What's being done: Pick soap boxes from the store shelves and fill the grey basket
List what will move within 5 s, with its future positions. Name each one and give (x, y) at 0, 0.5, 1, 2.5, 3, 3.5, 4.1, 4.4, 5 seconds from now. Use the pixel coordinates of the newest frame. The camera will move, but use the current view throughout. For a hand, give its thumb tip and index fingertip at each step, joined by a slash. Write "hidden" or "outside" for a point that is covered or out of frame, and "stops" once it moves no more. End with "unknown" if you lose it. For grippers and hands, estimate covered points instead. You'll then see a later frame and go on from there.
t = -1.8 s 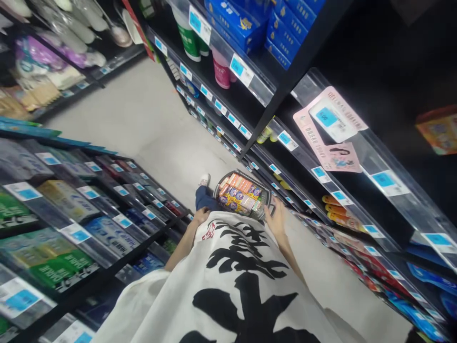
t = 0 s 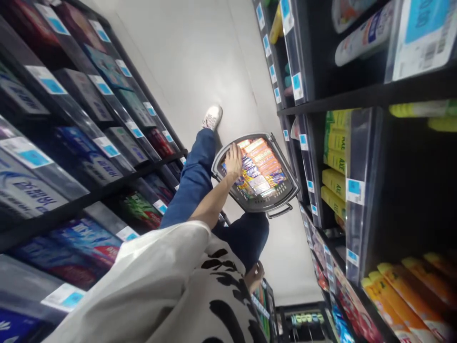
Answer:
orange soap box: hidden hidden hidden (238, 186) (258, 231) outside outside hidden outside
orange soap box: hidden hidden hidden (228, 177) (254, 219) outside outside hidden hidden
left hand: (238, 160)/(238, 146) (236, 164)/(237, 148) (237, 159)/(235, 146) (241, 187)/(234, 176) unknown

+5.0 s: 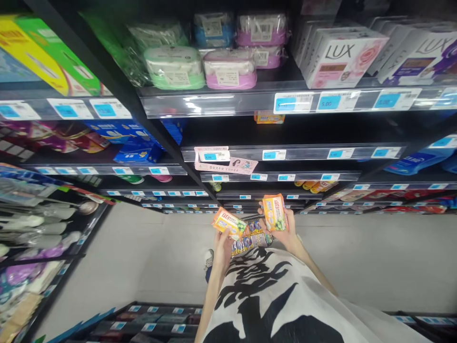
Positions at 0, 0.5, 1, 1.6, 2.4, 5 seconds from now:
orange soap box: (274, 212) (271, 220) (276, 219) (297, 222) (283, 118) (270, 118)
orange soap box: (229, 224) (224, 243) (227, 237) (235, 248) (220, 251) (244, 173)
left hand: (230, 225)/(228, 218) (226, 241)/(220, 231) (223, 234)/(224, 226) (228, 236)/(234, 233) (226, 242)/(223, 238) (238, 169)/(230, 163)
right hand: (283, 204)/(260, 202) (277, 213)/(266, 209) (277, 215)/(275, 210) (290, 222)/(281, 211) (277, 129)/(284, 107) (282, 113)/(280, 111)

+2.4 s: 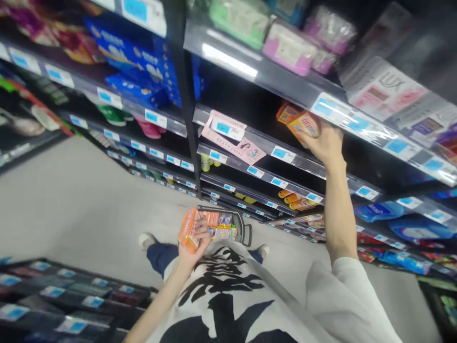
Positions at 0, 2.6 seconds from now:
orange soap box: (305, 126) (293, 122)
orange soap box: (190, 229) (256, 156)
left hand: (200, 221)/(197, 216) (255, 147)/(245, 141)
right hand: (297, 133)/(310, 116) (306, 121)/(303, 119)

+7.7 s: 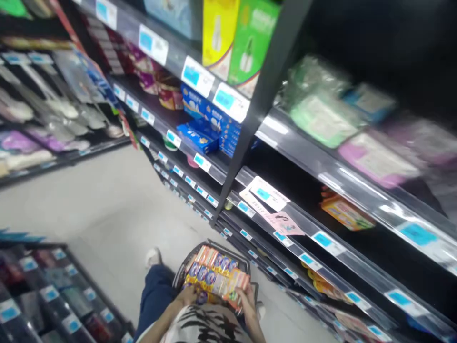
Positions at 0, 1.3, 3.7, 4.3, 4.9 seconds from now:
orange soap box: (238, 287) (281, 290) (348, 214) stops
orange soap box: (223, 286) (222, 281) (212, 288) (256, 295) (262, 296)
right hand: (238, 290)/(240, 284) (283, 302)/(285, 278) (396, 255)/(401, 253) (275, 307)/(263, 309) (288, 292)/(266, 269)

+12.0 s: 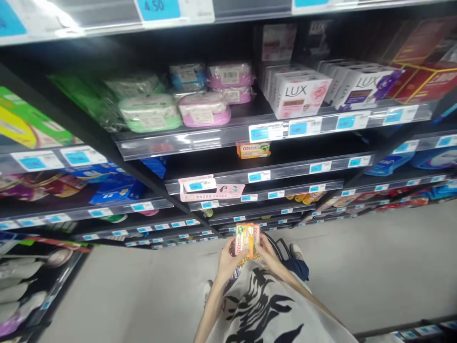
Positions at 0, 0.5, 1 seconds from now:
orange soap box: (254, 240) (265, 220) (266, 224)
orange soap box: (243, 239) (230, 240) (234, 250)
left hand: (248, 250)/(241, 238) (227, 246)/(219, 236) (224, 251)/(220, 242)
right hand: (254, 247)/(254, 239) (263, 222)/(266, 217) (265, 226)/(266, 218)

